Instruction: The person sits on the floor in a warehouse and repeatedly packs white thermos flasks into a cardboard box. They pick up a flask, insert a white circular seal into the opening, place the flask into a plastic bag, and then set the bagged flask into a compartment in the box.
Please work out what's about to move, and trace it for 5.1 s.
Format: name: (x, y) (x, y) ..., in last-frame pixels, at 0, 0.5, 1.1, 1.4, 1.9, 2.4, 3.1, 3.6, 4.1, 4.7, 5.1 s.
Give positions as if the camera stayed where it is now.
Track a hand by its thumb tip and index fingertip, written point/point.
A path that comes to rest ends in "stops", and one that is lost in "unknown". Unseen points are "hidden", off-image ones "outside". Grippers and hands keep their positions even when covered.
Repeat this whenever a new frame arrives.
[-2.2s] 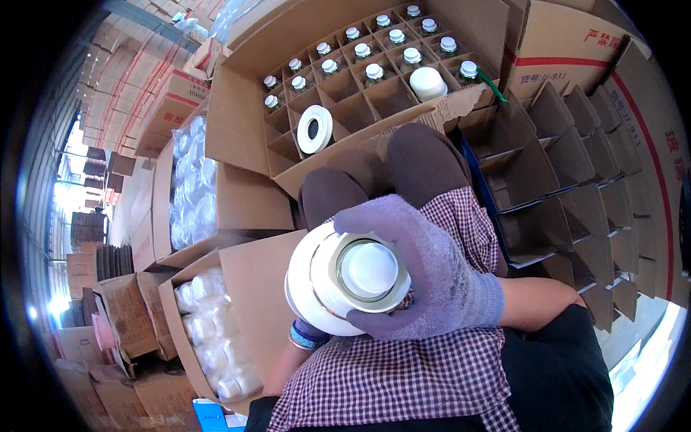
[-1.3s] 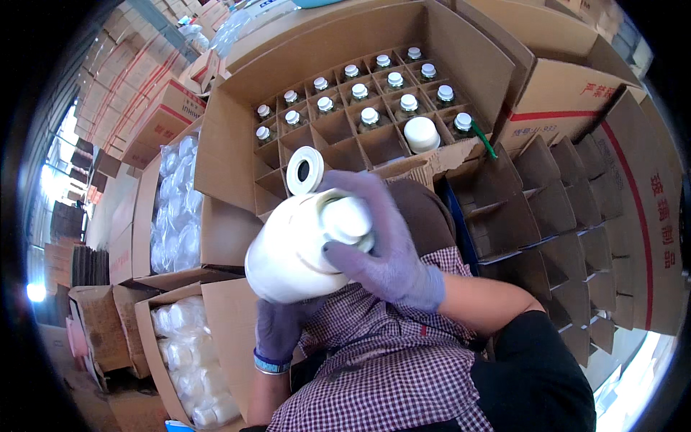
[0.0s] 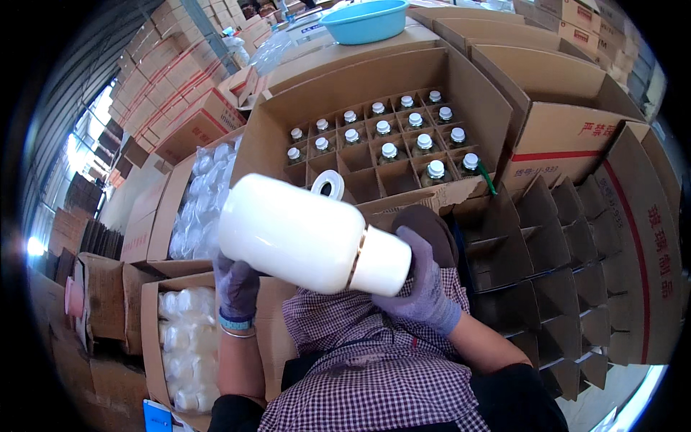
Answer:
white thermos flask: (294, 232) (357, 278) (357, 262) (357, 262) (357, 262) (356, 262) (339, 251) (334, 345) (352, 335) (384, 297) (366, 318)
white thermos cup lid: (382, 262) (369, 324) (372, 313) (372, 313) (372, 313) (372, 315) (362, 312) hidden hidden hidden hidden
white round thermos base: (327, 186) (327, 186) (336, 175) (330, 177) (337, 188) (349, 217) (337, 212) (343, 364) hidden hidden hidden
left hand: (240, 262)/(238, 233) (326, 243)/(324, 257) (318, 186)/(329, 177) (346, 219)/(322, 178) (331, 229)/(329, 193) (322, 235)/(346, 233) (317, 241)/(317, 235) (370, 267)/(373, 255) (350, 322)/(369, 274) (393, 320)/(372, 273) (373, 319)/(371, 282)
right hand: (375, 296)/(398, 231) (378, 265)/(381, 229) (363, 209)/(363, 163) (330, 197)/(332, 163) (370, 175)/(366, 171) (368, 228)/(358, 225) (368, 252)/(345, 236) (354, 370)/(298, 336) (392, 362)/(322, 315) (395, 278)/(381, 239) (397, 333)/(358, 281)

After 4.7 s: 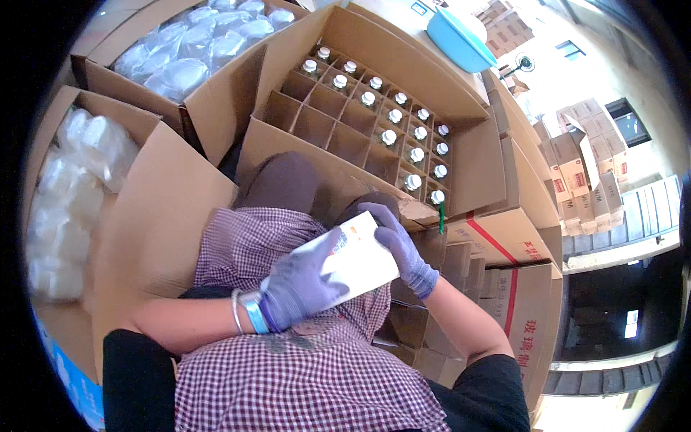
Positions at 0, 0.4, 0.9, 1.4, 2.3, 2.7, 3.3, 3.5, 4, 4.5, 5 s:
white thermos flask: (348, 262) (330, 277) (354, 271) (358, 244) (351, 200) (351, 200) (351, 200) (351, 207) (431, 228) (473, 345) hidden
white thermos cup lid: hidden hidden (289, 280) (290, 266) (319, 271) (319, 271) (319, 271) (322, 278) (389, 271) (453, 387) hidden
clear plastic bag: hidden hidden (98, 157) (92, 166) (234, 9) (362, 53) (310, 123) (332, 141) (391, 191) (467, 336) hidden
left hand: (335, 287)/(327, 229) (321, 279)/(330, 239) (124, 145)/(102, 135) (77, 175)/(68, 175) unknown
right hand: (370, 251)/(364, 207) (365, 305)/(345, 237) (389, 290)/(393, 217) (396, 231)/(387, 189) (237, 184)/(277, 93) (349, 100)/(350, 92) (356, 175)/(362, 169) (353, 239)/(360, 233) (339, 291)/(397, 267) (462, 377)/(475, 382) (450, 324)/(455, 331)

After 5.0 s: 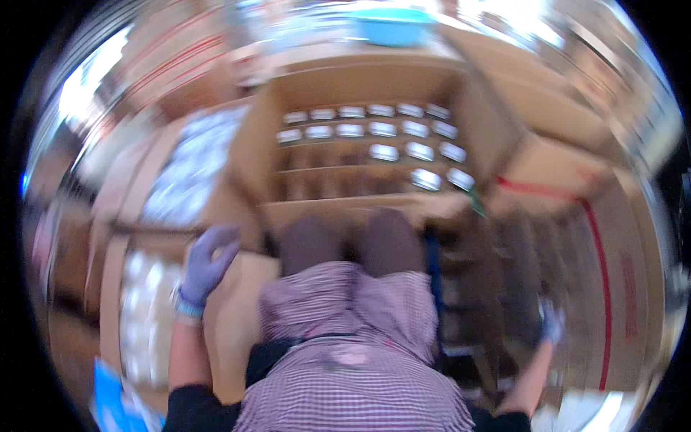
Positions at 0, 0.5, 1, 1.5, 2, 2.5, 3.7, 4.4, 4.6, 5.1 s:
white thermos flask: hidden (172, 287) (124, 264) (309, 310) (239, 269) (265, 223) (397, 202) (506, 229) (505, 218) (497, 226)
white thermos cup lid: hidden (163, 277) (174, 255) (381, 298) (360, 157) (366, 165) stops
silver glass thermos liner: (424, 180) (424, 180) (424, 180) (424, 180) (424, 180) (424, 180) (424, 180) (424, 188) (426, 187) (388, 163)
left hand: (232, 244)/(233, 231) (171, 279)/(149, 267) (188, 291)/(125, 244) (255, 317)/(271, 300) (191, 255)/(208, 244) (204, 245)/(203, 230) (296, 165)/(292, 159) (425, 199)/(427, 173) (424, 200)/(433, 176) (383, 188)/(382, 131)
right hand: (545, 307)/(554, 311) (521, 240)/(531, 233) (328, 290)/(343, 198) (384, 303)/(394, 275) (357, 169)/(371, 142) (323, 226)/(324, 215) (426, 273)/(434, 244) (536, 271)/(550, 259) (538, 265)/(548, 252) (561, 255)/(555, 232)

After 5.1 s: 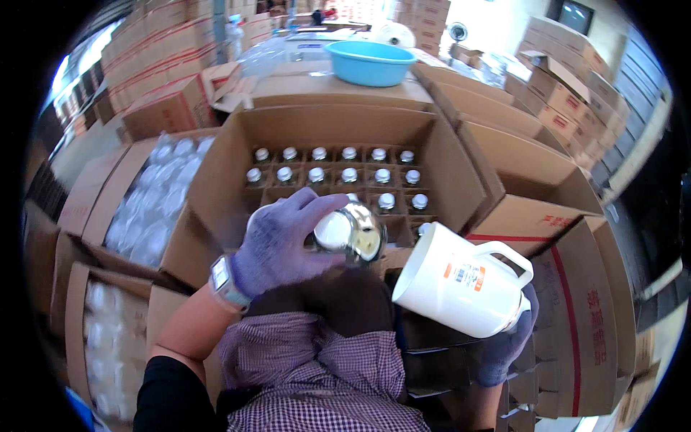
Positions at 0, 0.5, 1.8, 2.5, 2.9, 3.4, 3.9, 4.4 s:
white thermos flask: (462, 281) (311, 349) (256, 387) (254, 380) (248, 349) (216, 299) (229, 303) (304, 322)
white thermos cup lid: (332, 215) (332, 215) (332, 215) (332, 215) (332, 215) (301, 226) (314, 315) (317, 368)
silver glass thermos liner: (353, 232) (240, 367) (287, 387) (281, 376) (264, 381) (247, 283) (270, 294) (306, 309)
left hand: (348, 256)/(348, 199) (246, 376)/(228, 338) (259, 360)/(262, 327) (262, 366)/(262, 329) (211, 327)/(229, 314) (169, 312)/(185, 298) (198, 337)/(189, 321) (288, 240)/(280, 217)
right hand: (526, 310)/(520, 285) (366, 311)/(358, 297) (286, 430)/(273, 352) (276, 421)/(272, 341) (284, 409)/(229, 385) (308, 247)/(307, 208) (314, 299)/(308, 293) (319, 316)/(316, 288)

